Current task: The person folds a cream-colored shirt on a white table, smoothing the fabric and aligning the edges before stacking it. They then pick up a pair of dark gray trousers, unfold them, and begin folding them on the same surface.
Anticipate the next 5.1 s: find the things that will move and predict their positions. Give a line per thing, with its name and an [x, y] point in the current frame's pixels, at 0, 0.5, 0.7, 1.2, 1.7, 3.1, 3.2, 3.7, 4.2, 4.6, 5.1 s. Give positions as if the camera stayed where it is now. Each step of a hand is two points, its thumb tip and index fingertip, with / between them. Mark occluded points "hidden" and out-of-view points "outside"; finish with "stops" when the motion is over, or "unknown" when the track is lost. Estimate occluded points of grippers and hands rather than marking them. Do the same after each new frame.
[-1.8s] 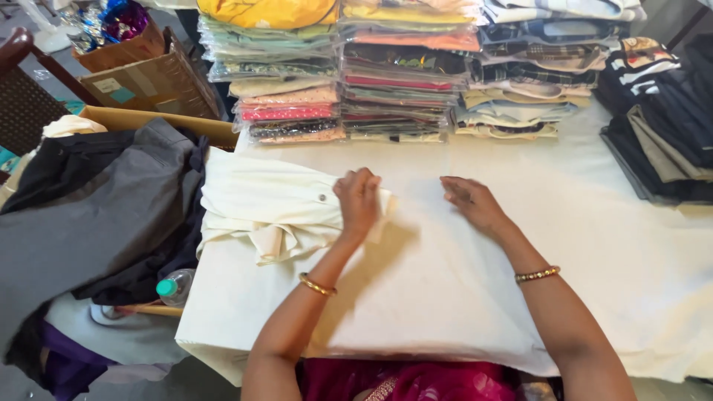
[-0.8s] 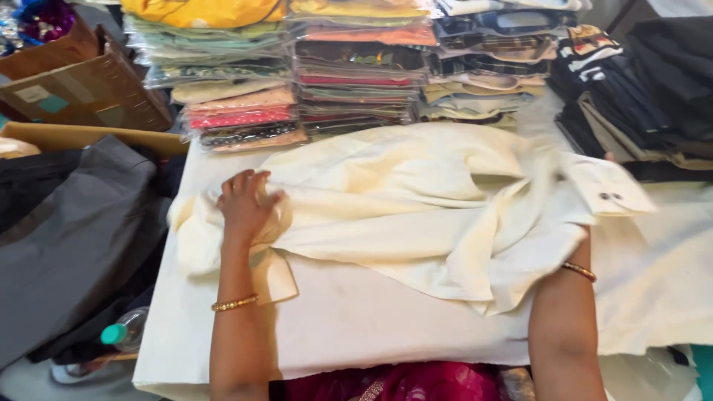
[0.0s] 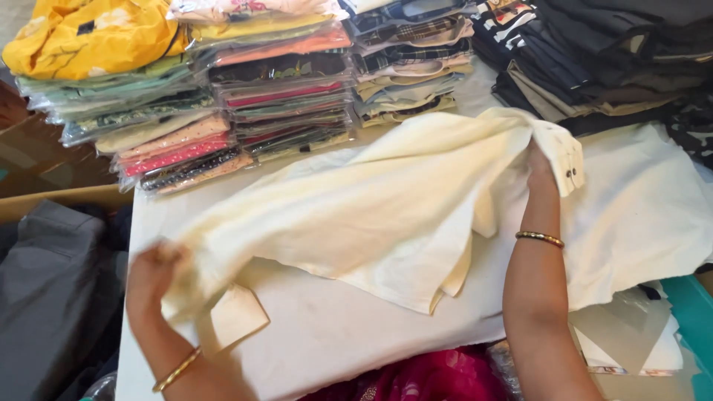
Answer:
cream long-sleeved shirt: [368, 212] [359, 218] [357, 220] [306, 215] [318, 237] [334, 277] [325, 276] [347, 237] [353, 239] [358, 237] [353, 201]
left hand: [158, 246]/[150, 245] [247, 225]/[229, 203] [257, 228]/[234, 203] [162, 242]/[139, 236] [181, 275]/[156, 258] unknown
right hand: [525, 129]/[524, 120] [446, 154]/[456, 130] [429, 164]/[443, 147] [407, 110]/[411, 60] [449, 324]/[416, 277] [573, 278]/[567, 275] [550, 237]/[548, 237] [483, 226]/[489, 191] [504, 209]/[512, 207] [520, 241]/[521, 235] [516, 105]/[523, 98]

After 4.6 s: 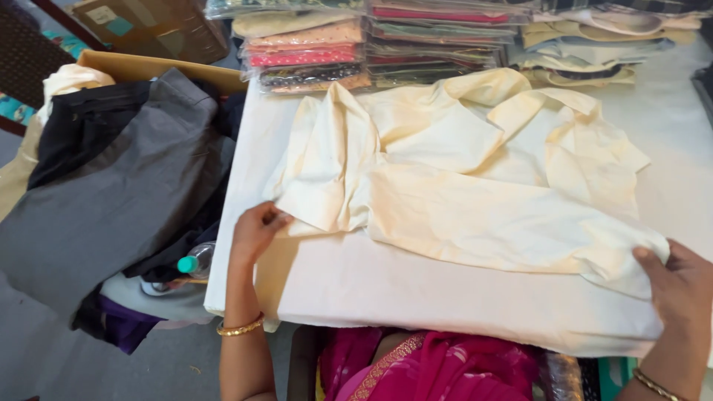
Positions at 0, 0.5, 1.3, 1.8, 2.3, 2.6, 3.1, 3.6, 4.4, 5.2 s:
cream long-sleeved shirt: [451, 184] [467, 143] [456, 190] [450, 207] [454, 194] [462, 192] [448, 194] [450, 199] [427, 196] [439, 208]
left hand: [289, 219]/[280, 219] [270, 106]/[260, 87] [280, 225]/[287, 216] [277, 255]/[287, 240] [306, 155]/[295, 129] [338, 91]/[330, 63] [466, 277]/[501, 257] [298, 261]/[316, 216] [273, 242]/[282, 237] [376, 257]/[380, 221]
right hand: [634, 253]/[637, 248] outside [686, 252]/[685, 240] [677, 289]/[682, 276] [650, 262]/[674, 251] [659, 261]/[672, 254] [676, 275]/[693, 260] [621, 275]/[657, 258] [659, 278]/[698, 253] [582, 271]/[600, 238]

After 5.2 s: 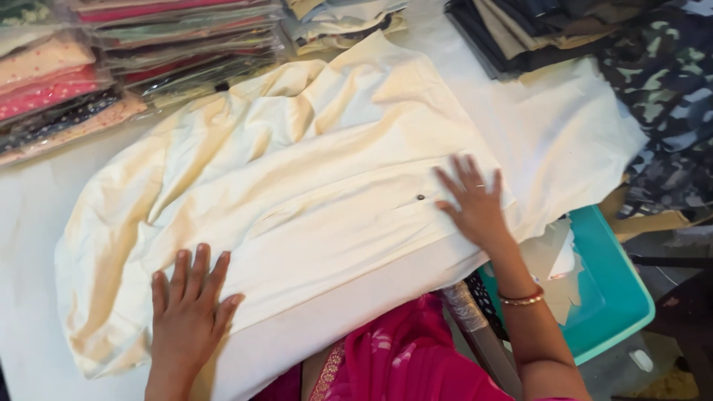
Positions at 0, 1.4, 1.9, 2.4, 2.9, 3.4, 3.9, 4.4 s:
cream long-sleeved shirt: [290, 206] [287, 185] [291, 156] [293, 195] [298, 210] [300, 207] [306, 222] [303, 212]
left hand: [246, 292]/[232, 252] [131, 99]/[114, 93] [61, 67]/[38, 54] [93, 190]/[85, 167] [101, 206]/[92, 180] [125, 211]/[116, 193] [102, 204]/[95, 202] [54, 219]/[41, 217]
right hand: [431, 204]/[433, 170] [367, 62]/[344, 37] outside [448, 95]/[446, 88] [436, 108]/[428, 98] [364, 71]/[366, 59] [448, 128]/[444, 110] [427, 102]/[427, 85]

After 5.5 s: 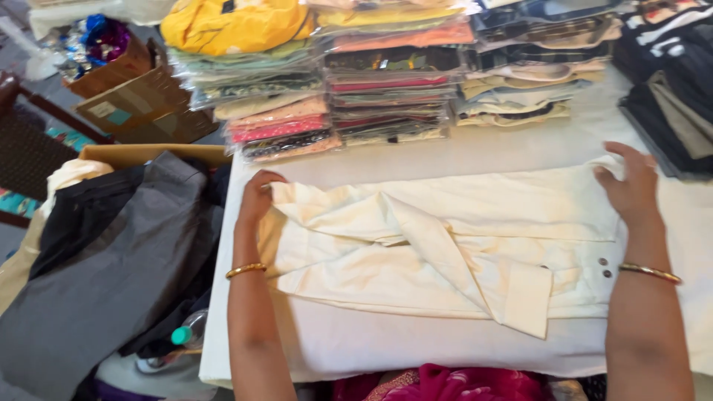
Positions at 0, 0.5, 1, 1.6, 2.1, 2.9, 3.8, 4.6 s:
cream long-sleeved shirt: [440, 245] [403, 241] [398, 241] [392, 221] [401, 218] [405, 221] [445, 219] [435, 217]
left hand: [276, 192]/[283, 178] [260, 187]/[265, 179] [249, 190]/[254, 182] [254, 167]/[262, 158] [356, 191]/[370, 182] [531, 238]/[548, 221] [318, 200]/[325, 174] [307, 199]/[314, 182]
right hand: [596, 170]/[608, 153] [610, 164]/[622, 162] [580, 186]/[573, 174] [588, 144]/[602, 136] [592, 187]/[594, 174] [581, 200]/[579, 187] [504, 278]/[491, 249] [571, 185]/[574, 160]

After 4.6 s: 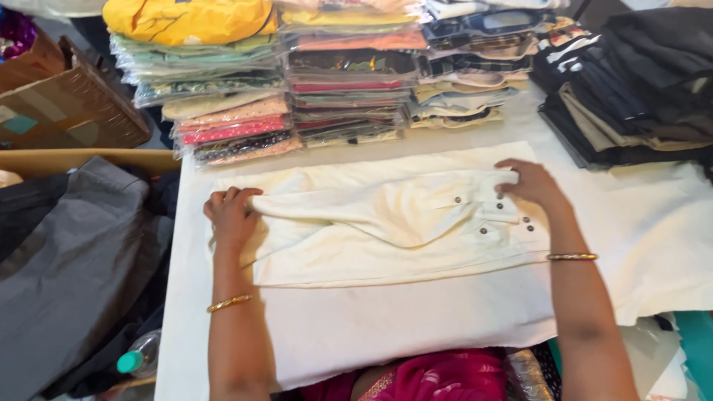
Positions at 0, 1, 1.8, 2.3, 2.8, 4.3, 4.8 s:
cream long-sleeved shirt: [384, 223] [372, 229] [366, 228] [376, 230] [374, 220] [401, 210] [399, 210]
left hand: [253, 214]/[260, 195] [263, 190]/[268, 174] [334, 256]/[324, 245] [320, 267]/[317, 255] [316, 228]/[314, 201] [377, 231]/[383, 204] [266, 243]/[251, 219]
right hand: [497, 186]/[498, 165] [522, 165]/[520, 155] [519, 241]/[521, 226] [564, 243]/[564, 233] [515, 193]/[528, 170] [424, 221]/[418, 191] [460, 201]/[464, 173]

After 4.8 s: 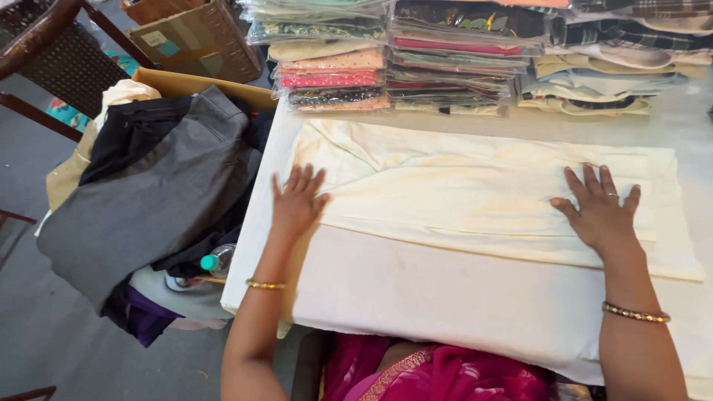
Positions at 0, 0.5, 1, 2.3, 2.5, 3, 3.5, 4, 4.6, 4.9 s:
cream long-sleeved shirt: [474, 195] [473, 195] [420, 191] [398, 194] [400, 191] [401, 192] [406, 191] [411, 192] [406, 188] [409, 194]
left hand: [332, 196]/[324, 170] [442, 194]/[453, 176] [558, 190]/[565, 175] [468, 161]/[504, 160] [440, 157]/[446, 149] [464, 188]/[466, 168] [469, 189]/[450, 148] [470, 195]/[448, 158] [458, 194]/[436, 165] [471, 199]/[448, 164]
right hand: [552, 201]/[567, 170] [560, 204]/[578, 175] [613, 207]/[674, 181] [492, 217]/[504, 172] [485, 217]/[495, 181] [495, 194]/[502, 193] [496, 188]/[503, 188] [505, 186]/[512, 167] [493, 202]/[492, 185] [491, 199]/[491, 180]

